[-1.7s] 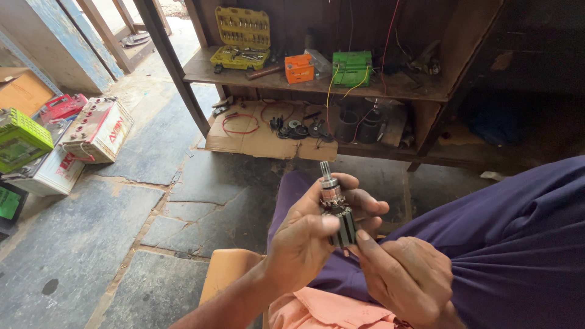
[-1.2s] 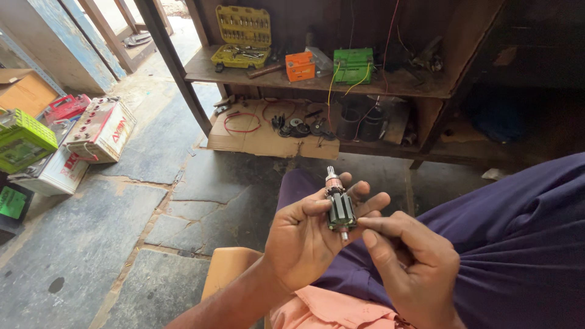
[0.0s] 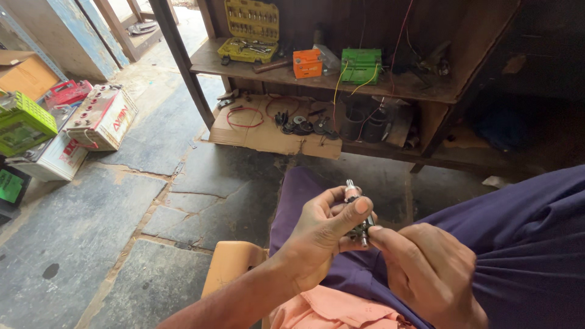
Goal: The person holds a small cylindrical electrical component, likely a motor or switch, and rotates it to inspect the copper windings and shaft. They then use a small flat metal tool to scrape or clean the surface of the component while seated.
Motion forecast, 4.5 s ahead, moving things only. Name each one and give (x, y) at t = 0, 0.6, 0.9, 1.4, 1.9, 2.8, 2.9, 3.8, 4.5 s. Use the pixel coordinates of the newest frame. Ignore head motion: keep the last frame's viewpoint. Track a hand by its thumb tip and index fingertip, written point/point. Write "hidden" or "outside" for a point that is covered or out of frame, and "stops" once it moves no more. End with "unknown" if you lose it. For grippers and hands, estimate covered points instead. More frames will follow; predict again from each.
small motor armature: (357, 218) (363, 234) (366, 234) (368, 232) (369, 222) (368, 220) (371, 219) (369, 229) (363, 225)
left hand: (364, 201)/(362, 195) (364, 201)/(376, 224) (363, 198)/(379, 227) (372, 207)/(376, 217) (389, 248)/(375, 192) (385, 248)/(378, 183) (381, 241)/(379, 182) (377, 250)/(383, 198) (363, 223)/(378, 195)
right hand: (375, 234)/(379, 225) (383, 219)/(391, 212) (388, 216)/(398, 210) (384, 219)/(393, 211) (388, 214)/(396, 207) (386, 219)/(401, 215) (386, 219)/(398, 216) (393, 236)/(413, 233) (379, 224)/(399, 230)

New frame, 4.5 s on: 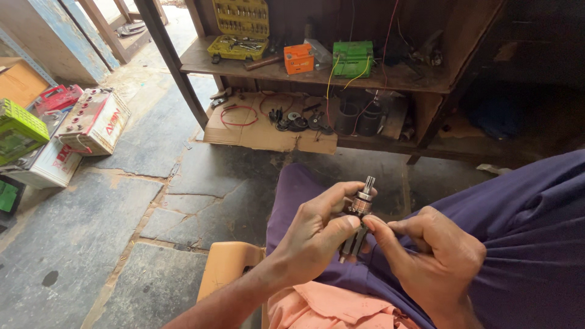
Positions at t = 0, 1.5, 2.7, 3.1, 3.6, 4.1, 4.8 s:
small motor armature: (356, 221) (351, 229) (317, 209) (317, 210) (325, 210) (341, 221) (346, 227)
left hand: (355, 220)/(371, 191) (339, 244)/(371, 207) (304, 166)/(323, 182) (304, 169)/(320, 184) (324, 182)/(331, 177) (347, 189)/(351, 203) (352, 192)/(358, 212)
right hand: (372, 220)/(393, 225) (372, 226)/(378, 220) (343, 241)/(344, 230) (338, 243)/(335, 232) (343, 244)/(343, 235) (356, 229)/(362, 218) (361, 224)/(370, 216)

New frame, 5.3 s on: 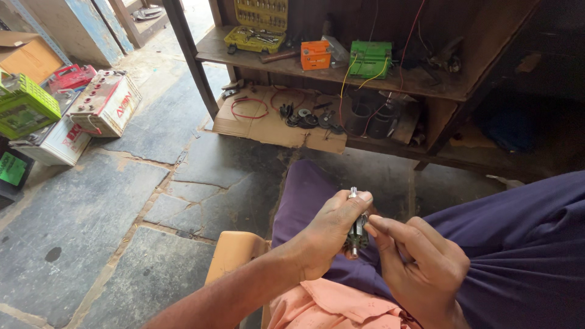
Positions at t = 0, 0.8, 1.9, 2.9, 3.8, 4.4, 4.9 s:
small motor armature: (356, 227) (374, 209) (353, 224) (352, 235) (334, 218) (323, 206) (344, 192)
left hand: (367, 192)/(371, 210) (380, 224)/(391, 177) (345, 225)/(373, 198) (348, 202)/(368, 216) (322, 168)/(346, 185) (304, 167)/(322, 175) (341, 178)/(345, 154)
right hand: (369, 224)/(377, 214) (389, 211)/(398, 204) (372, 230)/(383, 224) (370, 237)/(372, 234) (355, 234)/(362, 230) (330, 258)/(348, 227) (359, 224)/(363, 215)

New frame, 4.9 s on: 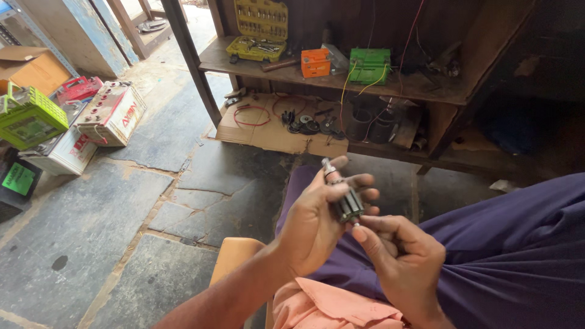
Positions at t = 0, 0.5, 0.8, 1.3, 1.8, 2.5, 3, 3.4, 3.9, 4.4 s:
small motor armature: (344, 197) (354, 196) (361, 215) (364, 220) (366, 224) (365, 219) (372, 226) (377, 223) (379, 217) (369, 226)
left hand: (340, 184)/(344, 161) (359, 191)/(357, 161) (367, 187)/(376, 206) (363, 186)/(381, 211) (364, 186)/(382, 215) (374, 194)/(375, 203) (382, 217)/(381, 181) (393, 253)/(388, 165) (385, 233)/(398, 188) (365, 232)/(383, 229)
right hand: (359, 229)/(363, 220) (372, 237)/(376, 224) (378, 226)/(385, 218) (385, 227)/(391, 219) (388, 222)/(398, 217) (390, 222)/(398, 217) (396, 218)/(406, 213) (395, 220)/(408, 214) (397, 221)/(415, 220) (387, 226)/(409, 222)

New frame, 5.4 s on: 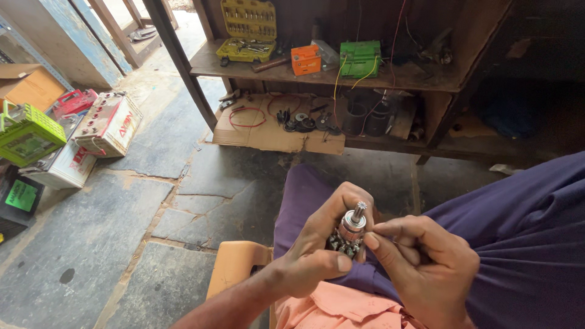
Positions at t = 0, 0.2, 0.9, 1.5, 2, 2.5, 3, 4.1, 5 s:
small motor armature: (348, 236) (342, 234) (333, 218) (318, 201) (319, 207) (343, 210) (353, 224) (354, 224) (351, 219)
left hand: (347, 255)/(364, 224) (332, 208)/(360, 216) (311, 173)/(340, 191) (298, 164)/(315, 171) (311, 171)/(319, 184) (347, 186)/(351, 180) (359, 189)/(371, 209) (360, 190)/(374, 203) (364, 196)/(363, 179)
right hand: (370, 235)/(380, 223) (365, 237)/(371, 224) (353, 236)/(360, 232) (344, 240)/(346, 231) (341, 245)/(340, 234) (359, 230)/(359, 221) (370, 219)/(375, 211) (376, 219)/(384, 210) (374, 220)/(381, 213)

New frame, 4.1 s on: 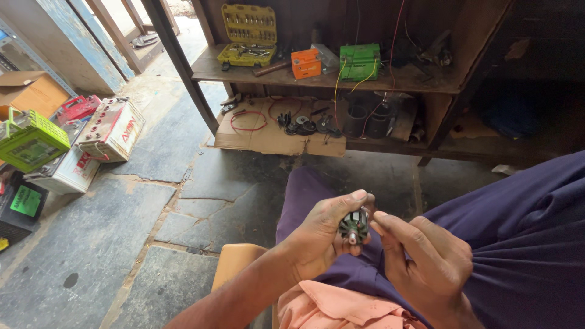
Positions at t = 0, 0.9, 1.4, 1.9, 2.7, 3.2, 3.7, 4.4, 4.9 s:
small motor armature: (354, 225) (351, 220) (358, 220) (363, 210) (360, 225) (349, 214) (339, 193) (346, 209) (348, 219)
left hand: (359, 191)/(374, 204) (363, 197)/(362, 180) (371, 222)/(362, 166) (374, 235)/(378, 175) (363, 244)/(380, 212) (346, 227)/(356, 173) (329, 186)/(334, 149) (346, 188)/(350, 175) (356, 194)/(363, 200)
right hand: (375, 219)/(383, 211) (373, 221)/(380, 213) (377, 216)/(385, 209) (377, 215)/(388, 208) (384, 215)/(389, 204) (375, 224)/(378, 210) (364, 231)/(365, 216) (362, 239)/(364, 229) (363, 232)/(371, 220)

